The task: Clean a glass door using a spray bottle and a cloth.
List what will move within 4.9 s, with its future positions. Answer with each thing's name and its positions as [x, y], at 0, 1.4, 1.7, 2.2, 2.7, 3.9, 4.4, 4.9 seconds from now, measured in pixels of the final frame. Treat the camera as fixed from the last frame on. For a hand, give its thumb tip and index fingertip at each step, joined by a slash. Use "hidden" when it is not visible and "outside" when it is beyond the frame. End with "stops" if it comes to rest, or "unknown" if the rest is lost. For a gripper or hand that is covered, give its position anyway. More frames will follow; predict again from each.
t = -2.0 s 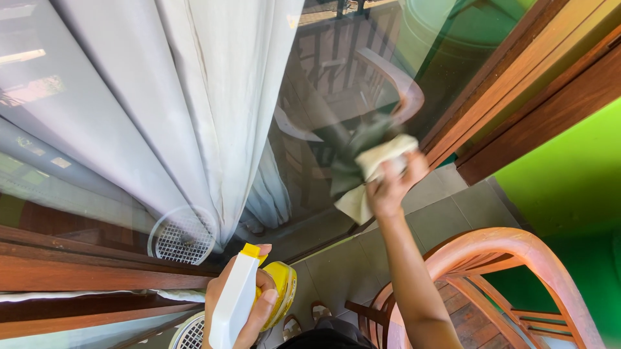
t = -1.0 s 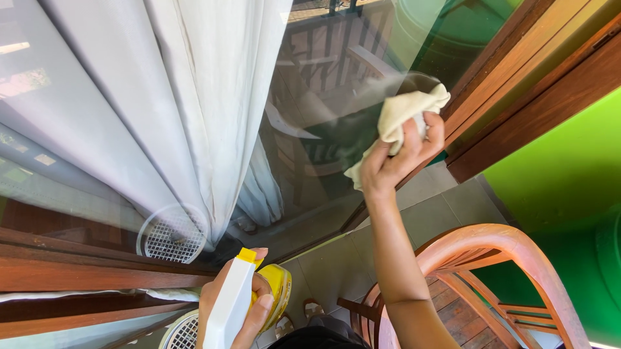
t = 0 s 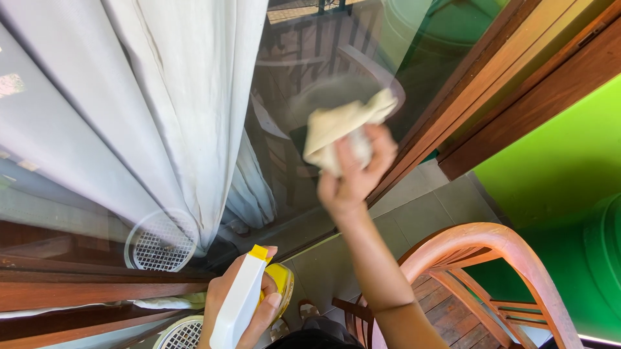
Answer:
white and yellow spray bottle: [248, 293] [206, 308] [204, 313] [176, 334] outside outside outside outside
cream cleaning cloth: [342, 131] [359, 145] [297, 126] [273, 203] [177, 193] [166, 249] [44, 238] [158, 257]
left hand: [277, 298]/[274, 253] [236, 312]/[231, 265] [235, 315]/[230, 267] [208, 330]/[201, 283] [175, 348]/[164, 303] outside/[70, 347] outside outside
right hand: [331, 155]/[335, 133] [357, 153]/[366, 136] [290, 145]/[285, 132] [272, 199]/[273, 200] [170, 193]/[167, 196] [165, 258]/[156, 258] [45, 234]/[20, 248] [158, 261]/[150, 263]

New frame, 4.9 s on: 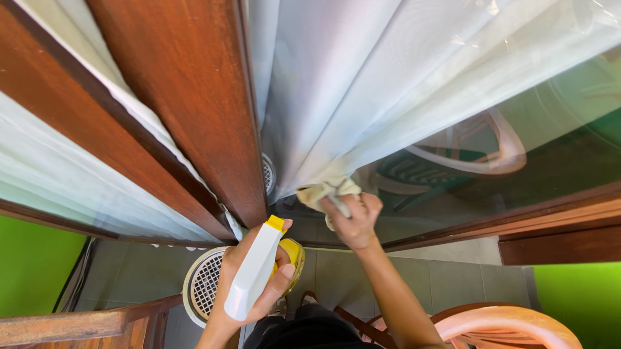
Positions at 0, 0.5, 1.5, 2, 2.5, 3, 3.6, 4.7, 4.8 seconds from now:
white and yellow spray bottle: [260, 266] [278, 271] [270, 276] [262, 277] [265, 283] [298, 279] [352, 285] [356, 277] [357, 277]
cream cleaning cloth: [328, 195] [359, 169] [347, 139] [338, 198] [298, 166] [416, 210] [370, 203] [380, 213] [419, 211]
left hand: [288, 269]/[290, 225] [304, 279]/[308, 232] [297, 282]/[301, 236] [289, 282]/[292, 237] [289, 289]/[293, 244] [323, 289]/[328, 244] [374, 298]/[382, 257] [375, 293]/[379, 251] [374, 292]/[381, 250]
right hand: [323, 198]/[322, 197] [354, 167]/[374, 172] [333, 143]/[337, 139] [327, 201]/[325, 199] [287, 172]/[281, 171] [419, 211]/[424, 201] [365, 210]/[361, 206] [372, 215]/[373, 213] [411, 212]/[410, 212]

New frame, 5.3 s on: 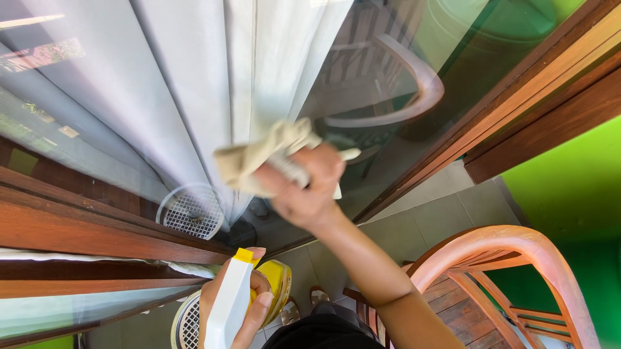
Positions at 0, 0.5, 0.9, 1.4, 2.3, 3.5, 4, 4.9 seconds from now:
white and yellow spray bottle: [242, 294] [237, 291] [250, 288] [270, 280] [296, 271] [290, 272] [288, 273] [273, 279]
cream cleaning cloth: [267, 158] [410, 135] [317, 142] [432, 142] [482, 121] [382, 131] [422, 153] [366, 172]
left hand: [267, 298]/[262, 254] [264, 292]/[258, 248] [275, 293]/[271, 248] [296, 286]/[289, 245] [320, 279]/[313, 241] [317, 278]/[308, 240] [311, 283]/[306, 240] [302, 283]/[296, 241]
right hand: [262, 163]/[255, 164] [412, 137]/[433, 119] [303, 152]/[303, 149] [431, 143]/[454, 129] [472, 123]/[505, 109] [382, 142]/[411, 133] [424, 156]/[440, 138] [373, 164]/[377, 156]

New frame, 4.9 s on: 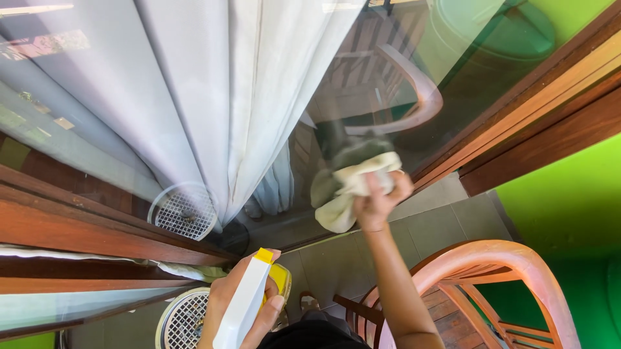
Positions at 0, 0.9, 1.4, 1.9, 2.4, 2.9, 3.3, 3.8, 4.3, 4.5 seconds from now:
white and yellow spray bottle: [250, 296] [260, 291] [259, 294] [243, 297] [231, 305] [224, 306] [223, 306] [210, 307] [194, 313] [187, 315]
cream cleaning cloth: [356, 185] [373, 178] [392, 148] [358, 185] [299, 158] [359, 176] [281, 167] [324, 180] [223, 204] [263, 202]
left hand: [280, 301]/[276, 257] [290, 293]/[287, 252] [289, 296]/[287, 254] [271, 300]/[270, 256] [261, 306]/[258, 261] [255, 305]/[250, 262] [254, 305]/[249, 261] [240, 304]/[235, 261] [225, 309]/[221, 268] [217, 311]/[212, 269]
right hand: [364, 177]/[367, 170] [370, 180]/[376, 172] [384, 144]/[397, 142] [359, 182]/[360, 177] [292, 152]/[291, 154] [370, 164]/[368, 163] [279, 161]/[289, 162] [332, 169]/[339, 168] [221, 204]/[203, 207] [255, 200]/[254, 201]

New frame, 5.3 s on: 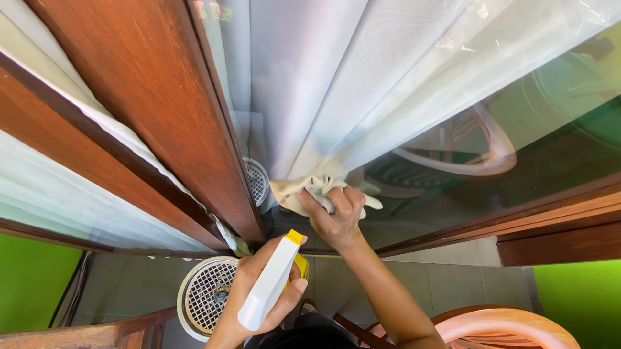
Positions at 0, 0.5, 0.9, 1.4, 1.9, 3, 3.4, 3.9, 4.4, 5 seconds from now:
white and yellow spray bottle: [273, 278] [255, 278] [243, 277] [238, 279] [225, 276] [230, 273] [248, 274] [264, 273] [297, 273] [286, 259]
cream cleaning cloth: [312, 192] [377, 157] [277, 185] [345, 170] [269, 190] [315, 203] [428, 172] [345, 211] [379, 189] [435, 175]
left hand: [302, 284]/[304, 243] [283, 283]/[287, 241] [272, 281]/[273, 239] [266, 282]/[269, 241] [253, 281]/[254, 238] [256, 279]/[260, 236] [276, 280]/[282, 238] [291, 277]/[296, 242] [323, 281]/[328, 250] [309, 267]/[314, 220]
right hand: [310, 193]/[298, 189] [371, 147]/[378, 146] [268, 179]/[259, 181] [333, 159]/[335, 158] [257, 191]/[250, 190] [296, 199]/[298, 198] [431, 156]/[435, 161] [338, 202]/[341, 202] [374, 187]/[386, 190] [434, 161]/[441, 169]

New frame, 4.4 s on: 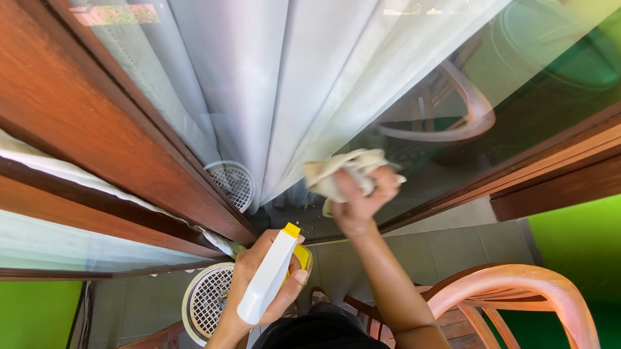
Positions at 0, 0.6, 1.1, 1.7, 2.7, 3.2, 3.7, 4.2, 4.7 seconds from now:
white and yellow spray bottle: [273, 271] [259, 259] [234, 275] [238, 276] [286, 271] [322, 263] [333, 259] [356, 261] [366, 265]
cream cleaning cloth: [344, 174] [394, 150] [300, 206] [233, 176] [313, 200] [436, 150] [443, 188] [434, 169] [541, 162]
left hand: [300, 274]/[301, 243] [285, 263]/[282, 216] [261, 276]/[256, 231] [265, 279]/[261, 232] [308, 280]/[306, 233] [346, 274]/[344, 228] [358, 269]/[353, 227] [379, 273]/[376, 232] [392, 277]/[383, 236]
right hand: [339, 172]/[352, 173] [392, 136]/[396, 142] [285, 212]/[284, 205] [220, 194]/[212, 189] [300, 207]/[298, 200] [427, 161]/[446, 146] [448, 187]/[477, 176] [417, 182]/[440, 168] [537, 163]/[574, 150]

